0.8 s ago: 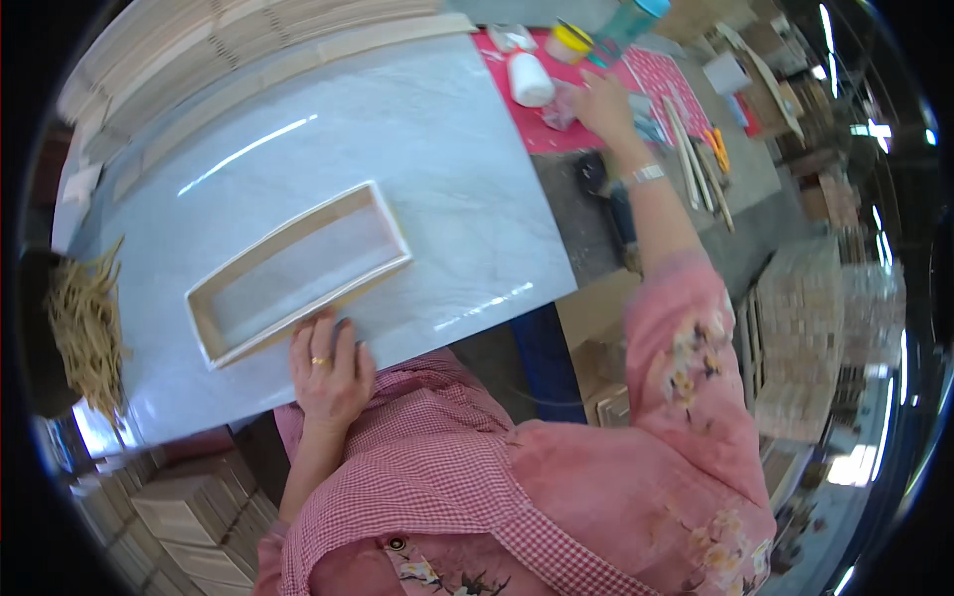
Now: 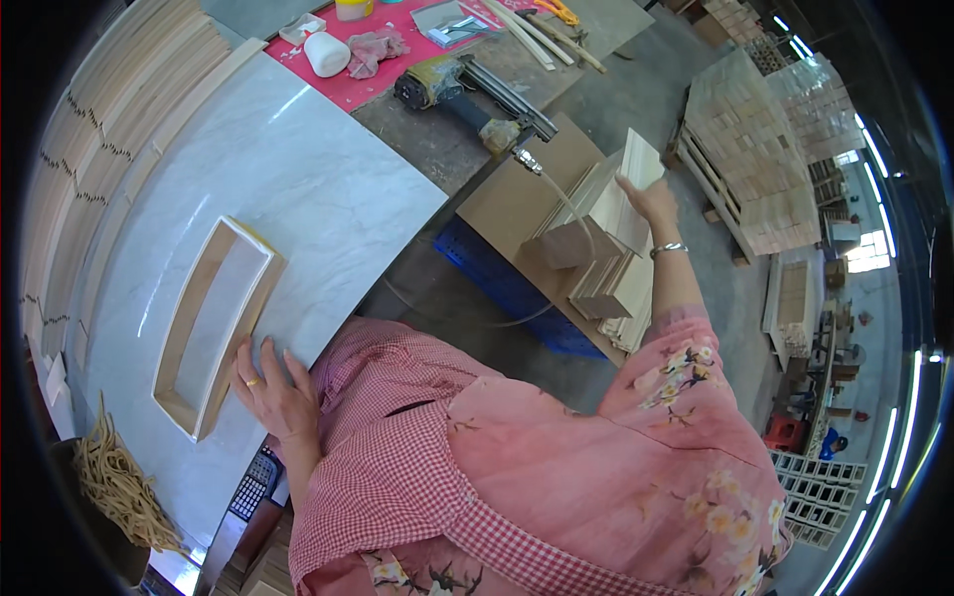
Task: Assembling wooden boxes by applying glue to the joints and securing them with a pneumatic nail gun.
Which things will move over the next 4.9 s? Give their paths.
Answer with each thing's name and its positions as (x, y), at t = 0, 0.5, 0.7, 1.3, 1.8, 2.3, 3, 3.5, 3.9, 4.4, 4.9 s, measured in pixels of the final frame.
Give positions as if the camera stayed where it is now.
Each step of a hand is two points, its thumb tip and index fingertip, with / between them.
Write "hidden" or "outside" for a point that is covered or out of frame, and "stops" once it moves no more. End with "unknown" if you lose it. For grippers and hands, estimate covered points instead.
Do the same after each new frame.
flat pale wooden panel: (639, 161) (616, 64) (332, 170) (198, 358) (189, 343) (198, 343) (201, 344) (211, 318) (211, 324) (210, 308) (208, 327)
rectangular wooden box frame: (218, 325) (218, 325) (218, 325) (226, 339) (233, 350) (237, 353) (237, 359) (245, 341) (244, 348) (253, 331) hidden
left hand: (286, 358)/(269, 341) (288, 358)/(267, 339) (231, 366)/(234, 322) (176, 430)/(175, 401) (206, 432)/(193, 424) (205, 429)/(197, 423) (206, 433)/(199, 431) (206, 437)/(198, 436) (210, 446)/(205, 446) (239, 354)/(205, 350) (271, 306)/(236, 294)
right hand: (619, 178)/(655, 189) (628, 127)/(631, 121) (409, 166)/(384, 145) (278, 297)/(209, 279) (250, 281)/(188, 267) (264, 279)/(204, 262) (262, 280)/(205, 268) (306, 234)/(298, 228) (297, 245)/(294, 242) (255, 216)/(252, 212) (245, 234)/(248, 229)

